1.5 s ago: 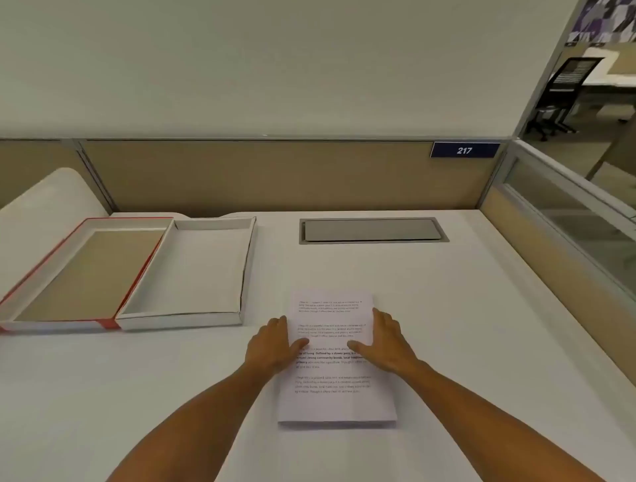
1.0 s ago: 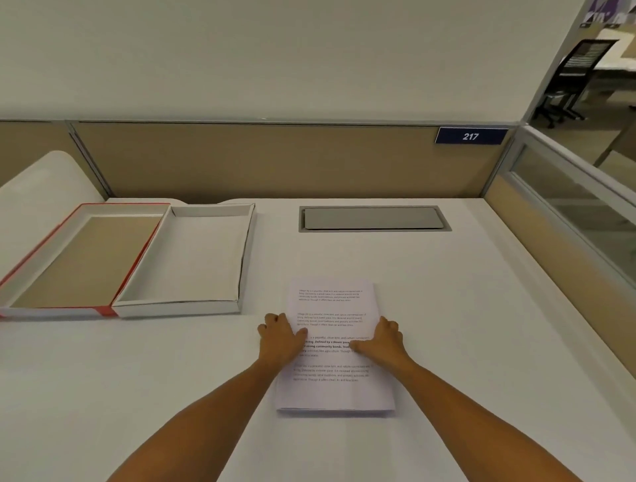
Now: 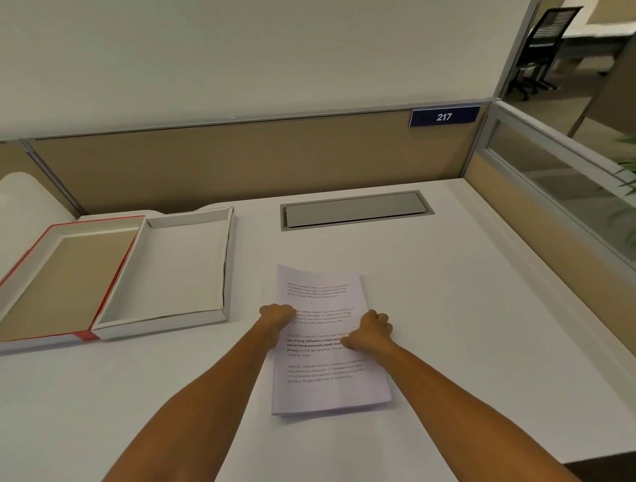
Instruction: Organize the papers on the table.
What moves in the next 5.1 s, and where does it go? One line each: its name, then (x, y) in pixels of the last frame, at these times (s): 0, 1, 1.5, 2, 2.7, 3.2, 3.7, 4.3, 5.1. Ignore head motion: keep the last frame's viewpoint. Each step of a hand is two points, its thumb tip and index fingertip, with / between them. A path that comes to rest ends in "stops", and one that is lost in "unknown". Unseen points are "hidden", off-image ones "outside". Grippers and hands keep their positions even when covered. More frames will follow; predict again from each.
stack of printed papers: (326, 338) (328, 332) (329, 307) (325, 306) (326, 306) (332, 294) (328, 308) (326, 302) (324, 298)
left hand: (292, 313)/(278, 314) (294, 324)/(286, 308) (289, 318)/(272, 288) (281, 312)/(267, 294) (279, 321)/(270, 295) (278, 306)/(273, 284) (278, 327)/(277, 305) (285, 320)/(270, 294) (280, 310)/(261, 280)
right hand: (339, 338)/(368, 317) (355, 307)/(363, 289) (362, 311)/(365, 287) (369, 308)/(370, 282) (372, 313)/(369, 286) (377, 305)/(371, 282) (373, 325)/(371, 297) (369, 310)/(370, 283) (361, 305)/(385, 264)

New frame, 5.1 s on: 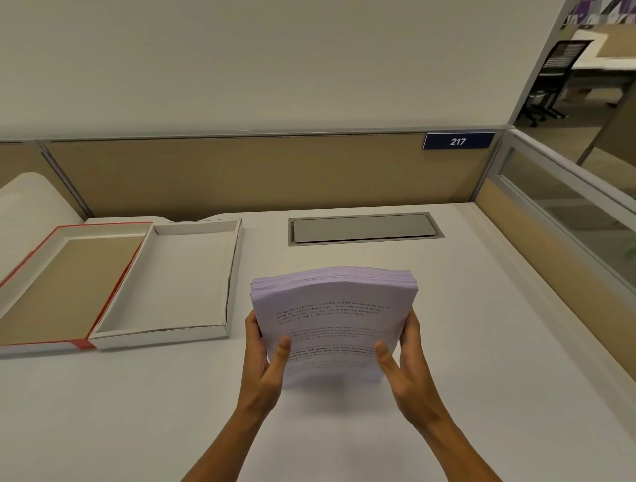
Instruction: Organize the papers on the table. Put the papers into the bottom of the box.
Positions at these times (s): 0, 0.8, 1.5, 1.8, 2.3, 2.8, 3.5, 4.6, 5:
stack of printed papers: (333, 325) (329, 326) (243, 319) (196, 284) (178, 263) (180, 268) stops
left hand: (287, 335)/(269, 302) (277, 335)/(275, 328) (197, 303)/(190, 315) (157, 270)/(153, 282) (147, 256)/(141, 261) (152, 258)/(144, 265) (156, 260)/(153, 272) (157, 271)/(147, 271) (175, 300)/(142, 262)
right hand: (373, 337)/(398, 293) (382, 334)/(374, 324) (287, 304)/(282, 309) (241, 275)/(238, 276) (212, 255)/(214, 254) (214, 258)/(218, 260) (216, 264)/(214, 262) (198, 271)/(233, 257) (193, 269)/(219, 241)

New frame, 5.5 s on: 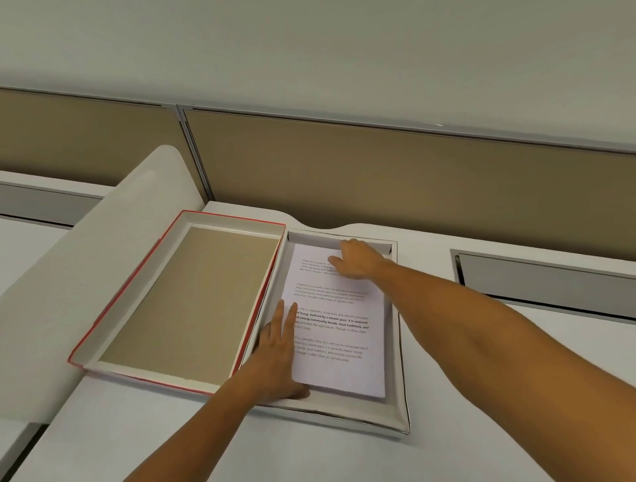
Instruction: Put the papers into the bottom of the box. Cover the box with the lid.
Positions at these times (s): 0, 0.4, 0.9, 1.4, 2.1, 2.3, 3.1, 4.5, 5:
stack of printed papers: (335, 318) (334, 316) (337, 317) (331, 318) (332, 319) (332, 319) (333, 333) stops
red-edged box lid: (189, 300) (189, 300) (189, 300) (189, 300) (189, 300) (189, 300) (189, 300) (231, 263) (291, 284)
left hand: (314, 387)/(294, 305) (315, 384)/(292, 302) (313, 385)/(297, 304) (285, 356)/(263, 307) (301, 356)/(283, 333) (299, 358)/(281, 336) (227, 344)/(215, 329) (228, 375)/(186, 355) (243, 404)/(228, 373)
right hand: (332, 256)/(345, 253) (326, 253)/(344, 260) (331, 254)/(342, 250) (332, 281)/(342, 255) (343, 339)/(385, 316) (343, 341)/(384, 316) (315, 336)/(347, 288) (272, 292)/(294, 276) (334, 276)/(328, 286)

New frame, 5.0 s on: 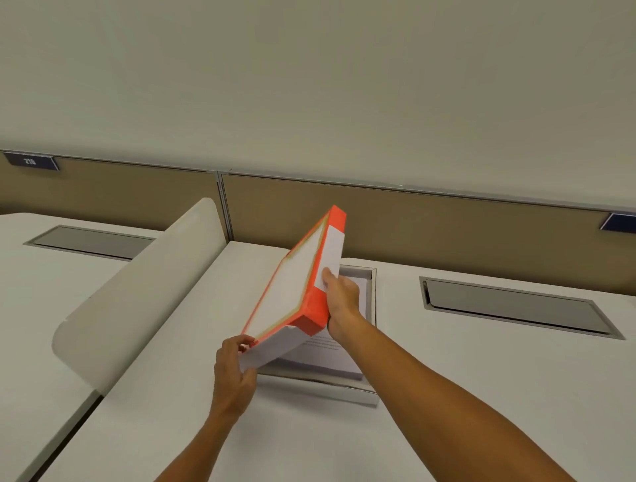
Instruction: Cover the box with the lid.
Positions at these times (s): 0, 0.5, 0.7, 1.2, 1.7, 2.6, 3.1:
red-edged box lid: (295, 288) (298, 296) (303, 298) (323, 294) (325, 313) (324, 322) (325, 324)
left hand: (260, 364)/(251, 340) (257, 325)/(253, 343) (259, 324)/(251, 332) (277, 303)/(263, 300) (277, 318)/(267, 314) (312, 311)/(299, 289) (310, 318)/(301, 295)
right hand: (324, 270)/(320, 276) (333, 281)/(331, 279) (347, 290)/(344, 282) (372, 294)/(375, 296) (367, 329)/(382, 320) (326, 314)/(342, 292) (325, 321)/(344, 302)

